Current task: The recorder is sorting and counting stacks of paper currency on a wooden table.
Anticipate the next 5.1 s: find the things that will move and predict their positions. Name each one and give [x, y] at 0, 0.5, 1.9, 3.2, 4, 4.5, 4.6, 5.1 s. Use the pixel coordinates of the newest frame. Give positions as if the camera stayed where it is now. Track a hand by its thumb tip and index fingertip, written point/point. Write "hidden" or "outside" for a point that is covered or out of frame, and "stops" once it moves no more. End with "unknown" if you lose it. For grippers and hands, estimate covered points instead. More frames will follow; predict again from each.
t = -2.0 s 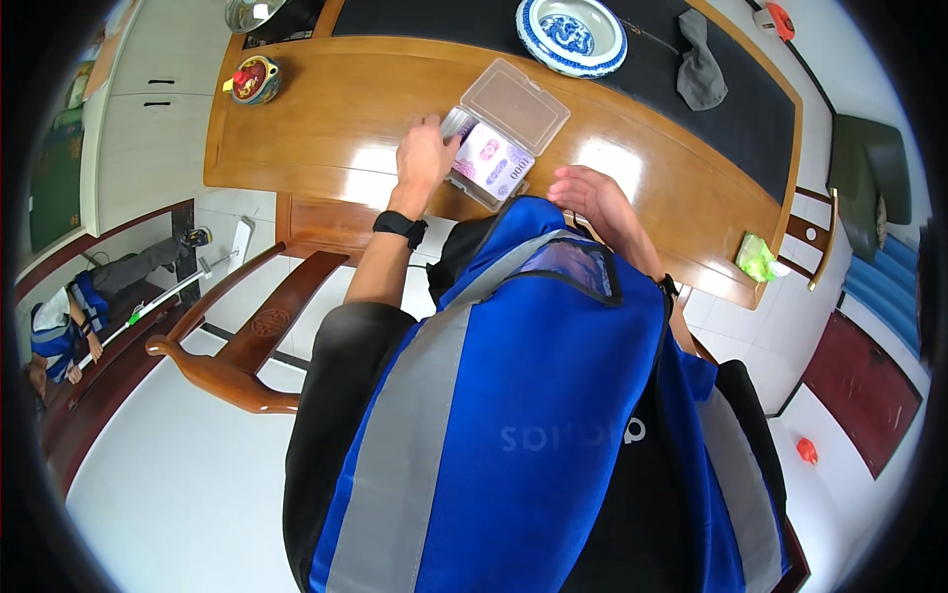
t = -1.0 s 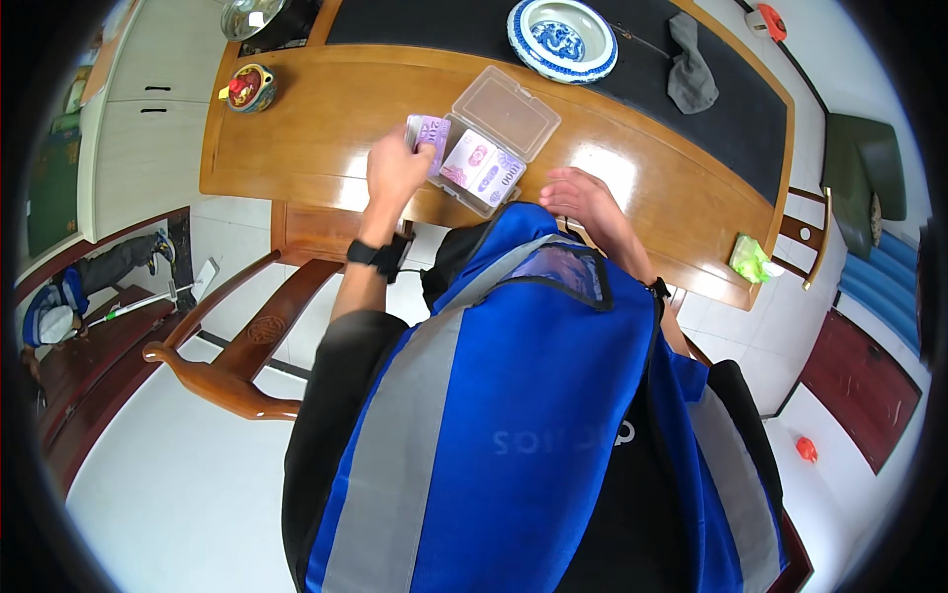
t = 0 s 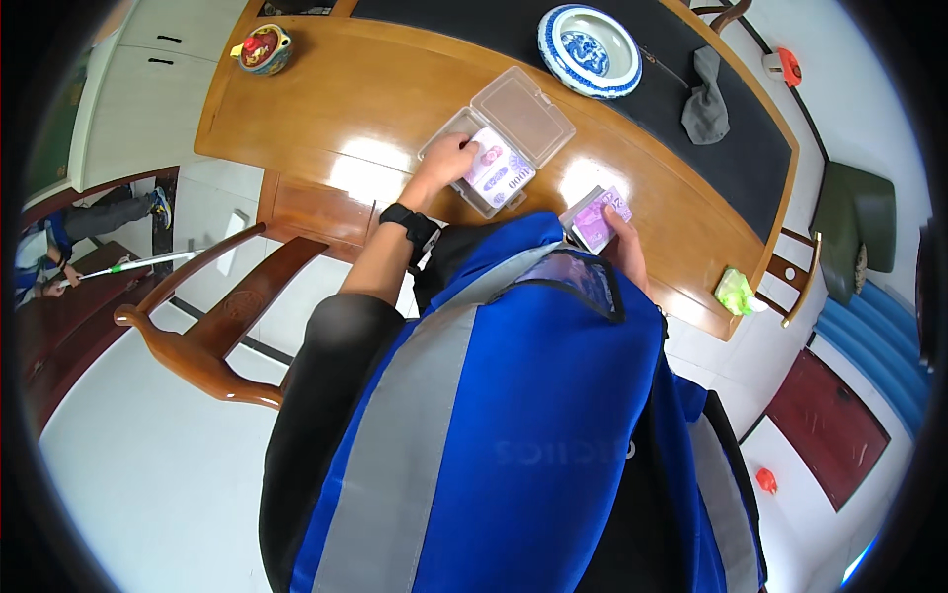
purple play money stack: [595, 218] [597, 223] [592, 224] [580, 214] [641, 220] [643, 216] [638, 211] [630, 211]
pink and white play money stack: [487, 154] [488, 160] [482, 150] [436, 199] [611, 159] [618, 191] [618, 190] [613, 201]
left hand: [477, 147]/[470, 148] [487, 144]/[472, 153] [490, 156]/[473, 140] [437, 199]/[439, 178] [627, 181]/[594, 153] [624, 179]/[600, 143] [622, 178]/[595, 135] [621, 190]/[621, 136]
right hand: [608, 211]/[591, 207] [610, 212]/[591, 209] [596, 215]/[587, 218] [573, 211]/[570, 201] [660, 214]/[634, 174] [663, 204]/[642, 151] [659, 200]/[633, 153] [638, 191]/[605, 168]

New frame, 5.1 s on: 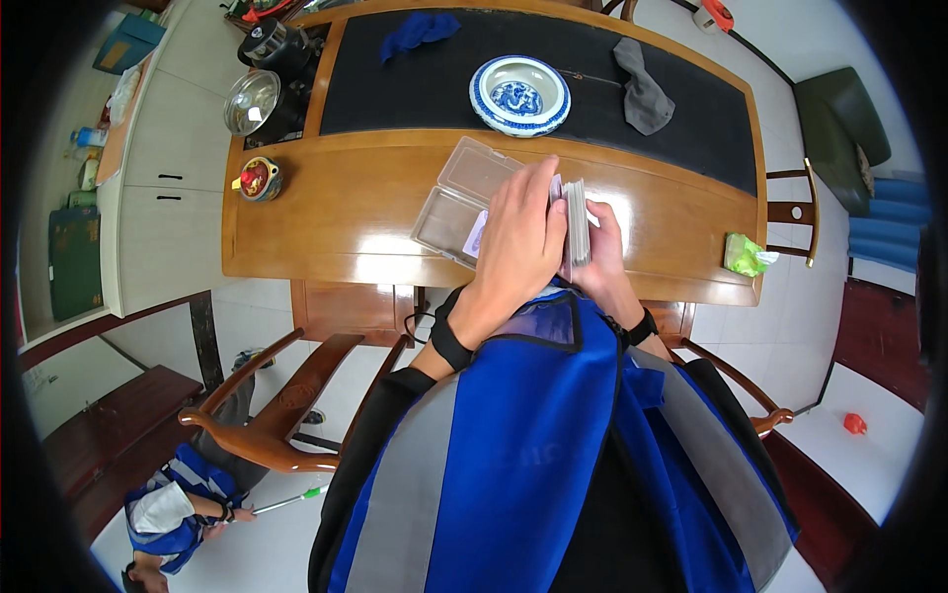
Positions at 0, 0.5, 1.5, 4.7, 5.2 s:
purple play money stack: [582, 222] [574, 226] [568, 261] [597, 234] [614, 324]
pink and white play money stack: [566, 219] [560, 226] [542, 271] [575, 254] [600, 327]
left hand: [558, 209]/[543, 163] [580, 244]/[564, 182] [556, 201]/[553, 203] [590, 281]/[568, 189] [605, 361]/[617, 275]
right hand: [588, 201]/[554, 194] [584, 206]/[552, 202] [564, 227]/[529, 225] unknown

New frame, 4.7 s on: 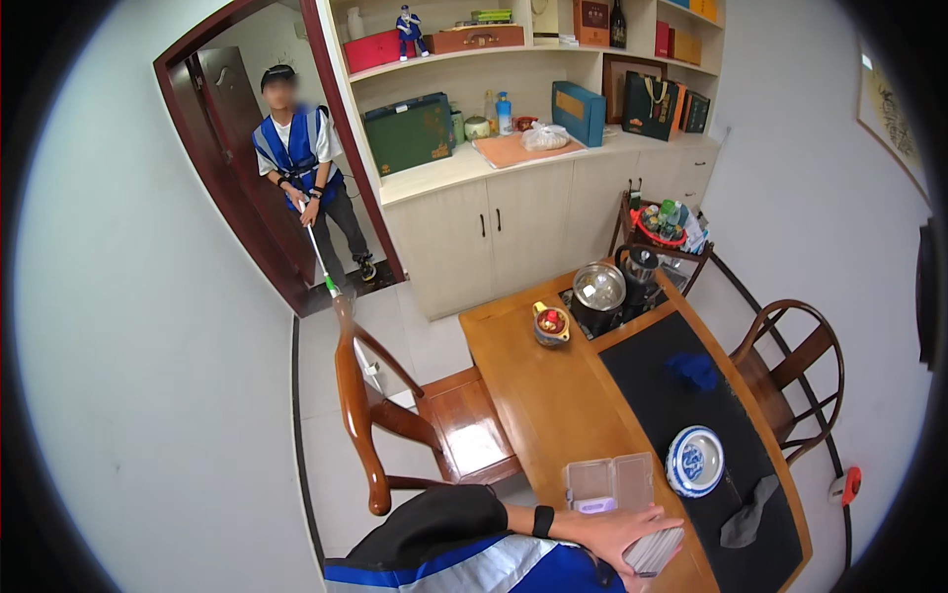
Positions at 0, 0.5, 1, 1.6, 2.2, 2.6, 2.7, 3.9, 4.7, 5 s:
clear plastic hinged box: [610, 485] [610, 485] [610, 485] [610, 485] [610, 485] [612, 491] [612, 498] [632, 533] stops
purple play money stack: [662, 551] outside outside outside outside outside outside outside [661, 592] [638, 583]
pink and white play money stack: [641, 551] [615, 592] outside outside outside [640, 590] [642, 586] outside [651, 585] [628, 576]
lavender 1000 play money stack: [595, 506] [595, 506] [595, 506] [595, 506] [594, 500] [597, 519] [600, 527] [613, 548] [597, 554] [606, 560]
left hand: [628, 572]/[678, 518] outside/[654, 574] outside/[668, 587] outside/[675, 573] [603, 502]/[588, 494] [616, 511]/[603, 513] [617, 518]/[604, 519] [631, 538]/[625, 542] [597, 552]/[600, 546] [612, 562]/[614, 555]

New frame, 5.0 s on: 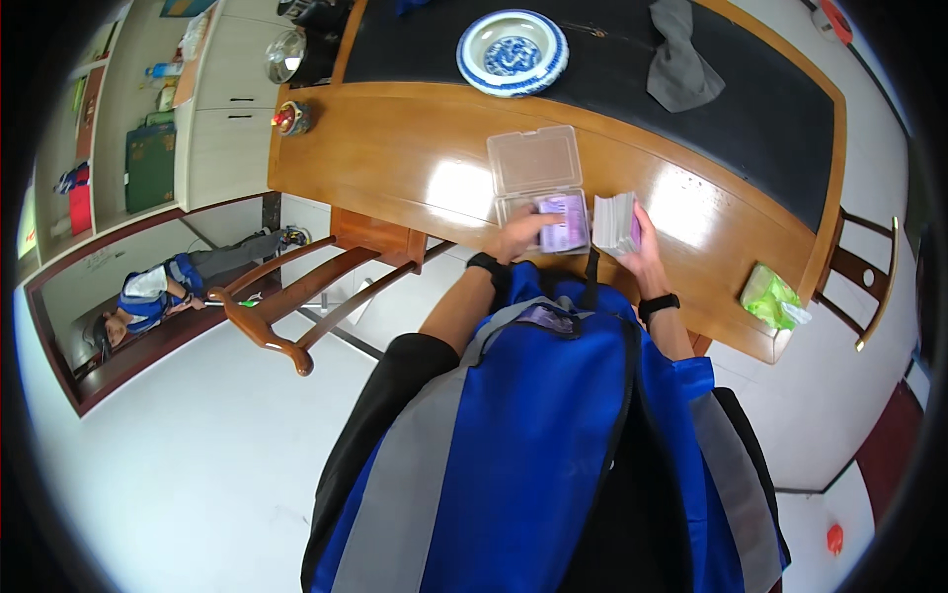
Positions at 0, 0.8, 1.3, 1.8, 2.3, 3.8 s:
purple play money stack: [625, 222] [636, 222] [672, 259] [663, 330] [629, 329] [613, 313]
pink and white play money stack: [604, 222] [614, 222] [641, 258] [628, 320] [594, 321] [588, 305]
lavender 1000 play money stack: [560, 222] [556, 225] [481, 265] [485, 294] [524, 289] [565, 290]
left hand: [561, 222]/[566, 209] [558, 216]/[559, 207] [467, 279]/[499, 244] [489, 313]/[514, 276] [536, 303]/[545, 261] [559, 255]/[575, 236]
right hand: [637, 205]/[615, 198] [649, 202]/[616, 200] [696, 238]/[633, 212] [699, 308]/[614, 238] [671, 310]/[586, 260] [645, 293]/[577, 224]

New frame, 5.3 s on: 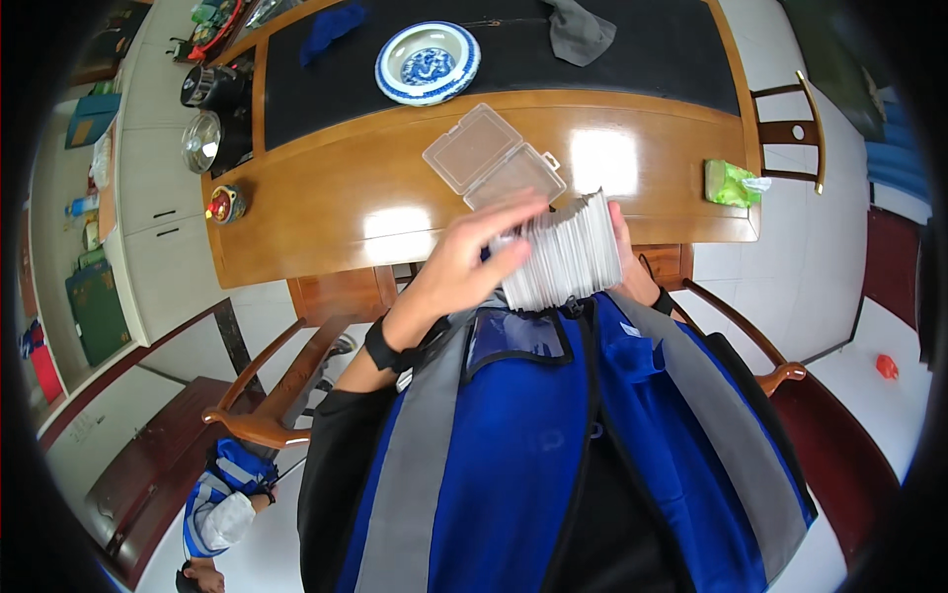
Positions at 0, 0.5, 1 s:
pink and white play money stack: [570, 254] [556, 262] [563, 272]
left hand: [529, 249]/[541, 212] [501, 251]/[530, 215] [451, 201]/[451, 215]
right hand: [617, 204]/[550, 207] [606, 225]/[539, 226] [624, 230]/[529, 237]

